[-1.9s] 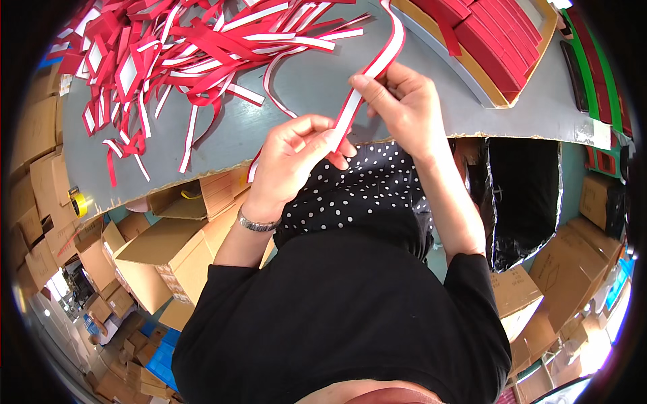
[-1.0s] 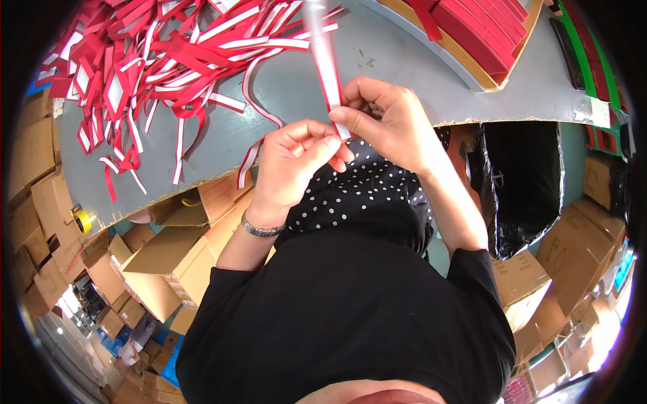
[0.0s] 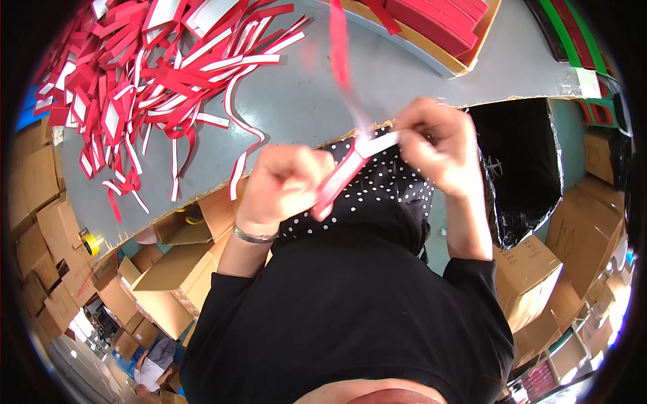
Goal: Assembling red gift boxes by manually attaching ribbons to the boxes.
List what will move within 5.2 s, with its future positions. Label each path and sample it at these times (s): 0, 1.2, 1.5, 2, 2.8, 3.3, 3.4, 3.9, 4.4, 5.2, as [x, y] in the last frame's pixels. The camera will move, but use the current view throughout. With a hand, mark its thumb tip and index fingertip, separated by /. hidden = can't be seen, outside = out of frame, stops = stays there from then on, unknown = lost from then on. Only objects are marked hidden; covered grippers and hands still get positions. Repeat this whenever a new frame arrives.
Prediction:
red ribbon strip: [346, 170] [314, 119] [324, 163] [493, 294] [484, 156] [420, 96] [424, 99] [392, 179] [383, 175] [379, 174]
red jewelry box lid: [210, 14] [210, 14] [210, 14] [209, 11] [291, 62] [370, 113] [362, 113] [380, 181] [373, 173] [369, 171]
left hand: [317, 190]/[304, 200] [256, 280]/[261, 276] [254, 74]/[252, 65] [222, 24]/[215, 18] [246, 88]/[266, 46] [308, 146]/[328, 104] [308, 129]/[325, 101] [368, 183]/[369, 170] [361, 177]/[367, 168] [362, 180]/[364, 172]
right hand: [407, 137]/[403, 134] [308, 197]/[293, 207] [301, 280]/[298, 273] [570, 364]/[560, 365] [509, 145]/[504, 137] [399, 133]/[409, 100] [414, 128]/[420, 107] [410, 180]/[422, 177] [400, 180]/[414, 181] [396, 177]/[413, 179]

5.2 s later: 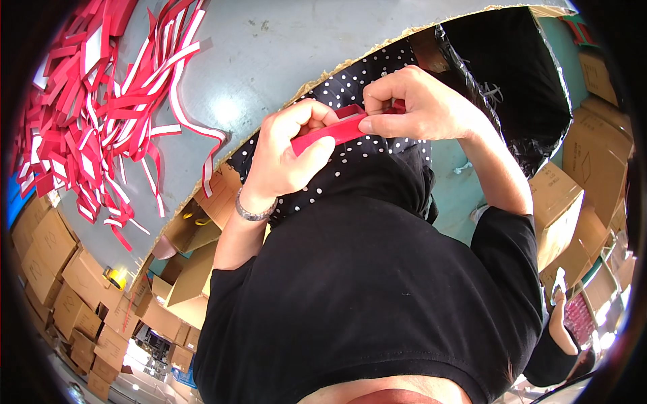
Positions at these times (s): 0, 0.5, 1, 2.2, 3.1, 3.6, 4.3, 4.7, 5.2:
red ribbon strip: [349, 128] [382, 110] [373, 113] [335, 99] [276, 102] [332, 115] [325, 100] [312, 99] [283, 109]
red jewelry box lid: [329, 129] [318, 123] [307, 134] [244, 124] [232, 101] [311, 74] [279, 96] stops
left hand: [331, 141]/[330, 131] [309, 133]/[300, 133] [263, 162]/[244, 150] [188, 138]/[195, 142] [168, 119]/[197, 75] [322, 112]/[304, 102] [284, 151]/[233, 127] [283, 153]/[229, 128] [241, 123]/[247, 118]
right hand: [369, 126]/[393, 124] [428, 117]/[394, 72] [443, 88]/[448, 98] [362, 99]/[368, 121] [310, 108]/[298, 111] [345, 125]/[363, 111] [363, 77]/[366, 69] [346, 69]/[351, 66] [312, 96]/[304, 83]

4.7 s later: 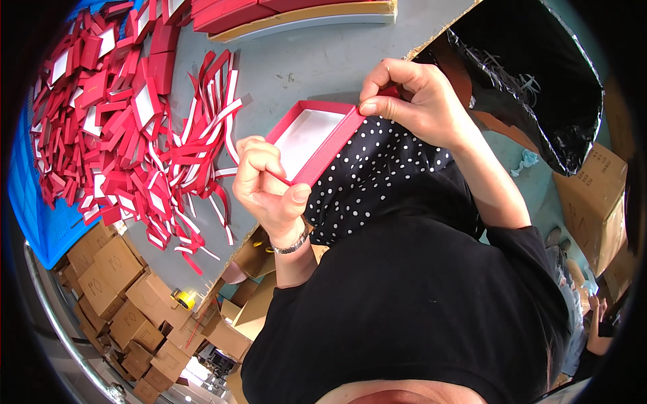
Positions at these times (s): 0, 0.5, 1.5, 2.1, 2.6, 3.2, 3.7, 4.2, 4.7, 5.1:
red ribbon strip: [339, 139] [314, 153] [350, 153] hidden hidden hidden hidden hidden hidden hidden
red jewelry box lid: [311, 141] [311, 145] [353, 149] [355, 158] outside outside outside hidden hidden hidden
red ribbon strip: hidden hidden hidden hidden hidden [191, 143] [207, 119] [212, 137] [256, 127] [259, 124]
left hand: [317, 190]/[277, 171] [284, 168]/[290, 162] [322, 172]/[319, 185] [353, 154]/[325, 177] [322, 129]/[307, 107] [233, 107]/[220, 102] [234, 89]/[225, 99] [298, 111]/[289, 114] [339, 117]/[341, 112] [332, 115]/[335, 111]
right hand: [364, 106]/[368, 101] [333, 141]/[323, 131] [382, 98]/[370, 121] [376, 156]/[373, 155] unknown

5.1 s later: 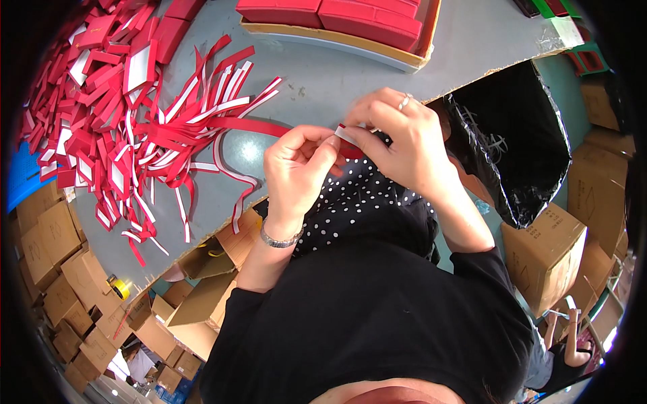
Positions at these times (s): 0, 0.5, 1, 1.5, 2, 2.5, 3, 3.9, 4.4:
red ribbon strip: [265, 127] [274, 129] [268, 129] [332, 147] [336, 154] [348, 169] [354, 177] [417, 121] [357, 162]
red jewelry box lid: [170, 38] [170, 38] [170, 38] [170, 38] [170, 38] [170, 38] [176, 40] [343, 175] [351, 183]
white backing paper strip: [344, 134] [361, 128] [377, 122] [521, 146] hidden hidden hidden hidden hidden
left hand: [334, 139]/[337, 136] [340, 148]/[343, 142] [337, 140]/[337, 134] [165, 196]/[165, 159] [317, 159]/[318, 156] [180, 42]/[166, 37] [189, 53]/[155, 42] [345, 191]/[340, 170] [357, 195]/[356, 182]
right hand: [358, 126]/[357, 119] [366, 149]/[377, 148] [388, 118]/[382, 117] [546, 146]/[542, 154] [366, 143]/[372, 131] [355, 159]/[341, 144] [379, 159]/[398, 137] [402, 140]/[416, 127] [389, 164]/[371, 150]

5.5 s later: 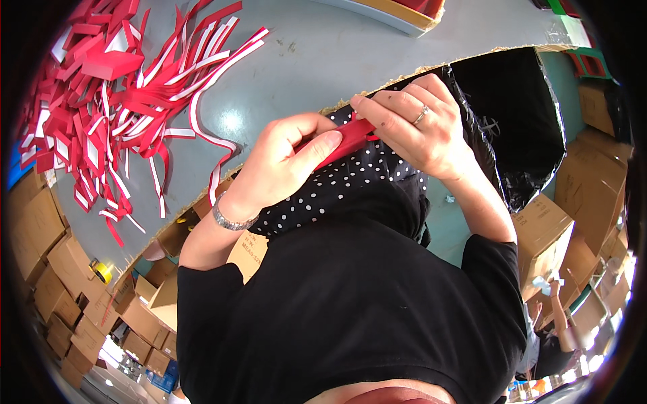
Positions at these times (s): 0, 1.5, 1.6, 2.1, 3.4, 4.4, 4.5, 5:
red ribbon strip: [354, 131] [305, 153] [313, 148] [307, 155] [254, 178] [258, 160] [269, 157] [261, 175]
red jewelry box lid: [339, 141] [256, 181] [234, 173] [235, 147] [205, 192] [197, 177] [202, 175] [211, 191]
left hand: [337, 133]/[337, 143] [198, 195]/[200, 174] [204, 180]/[208, 167] [191, 167]/[189, 156] [139, 221]/[152, 189] [140, 186]/[155, 173] [152, 194]/[169, 179] [141, 217]/[160, 199]
right hand: [379, 121]/[367, 103] [362, 150]/[364, 140] [413, 169]/[411, 151] [374, 178]/[405, 148] [317, 153]/[324, 144] [369, 147]/[379, 144] [393, 137]/[402, 135] [354, 145]/[367, 146]

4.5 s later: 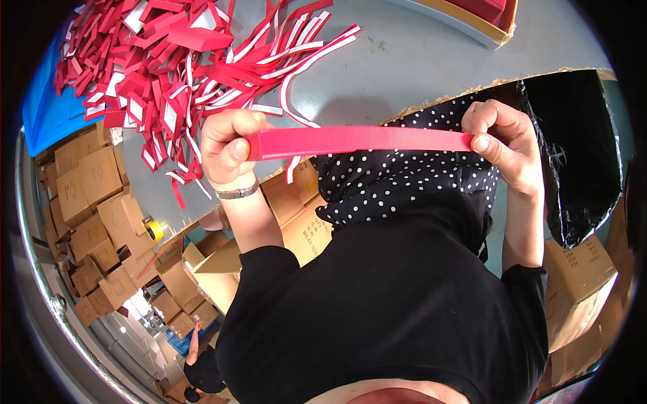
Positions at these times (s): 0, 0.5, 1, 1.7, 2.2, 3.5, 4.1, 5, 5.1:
red ribbon strip: [359, 138] [349, 154] [349, 111] [330, 112] [384, 117] [399, 121] [354, 149] [406, 117] [412, 123]
red jewelry box lid: [293, 143] [299, 159] [297, 107] [302, 104] [375, 59] [373, 108] [353, 113] [403, 101] [404, 103]
left hand: [238, 152]/[255, 144] [225, 169]/[244, 160] [235, 108]/[251, 109] [234, 107]/[253, 94] [420, 156]/[392, 91] [337, 131]/[319, 118] [315, 147]/[298, 126] [395, 114]/[354, 121] [404, 119]/[352, 121]
right hand: [470, 141]/[478, 141] [435, 143]/[446, 147] [381, 124]/[376, 119] [376, 129]/[366, 115] [403, 129]/[408, 115] [430, 113]/[430, 116] [397, 128]/[408, 85] [429, 118]/[440, 111] [432, 126]/[441, 115]

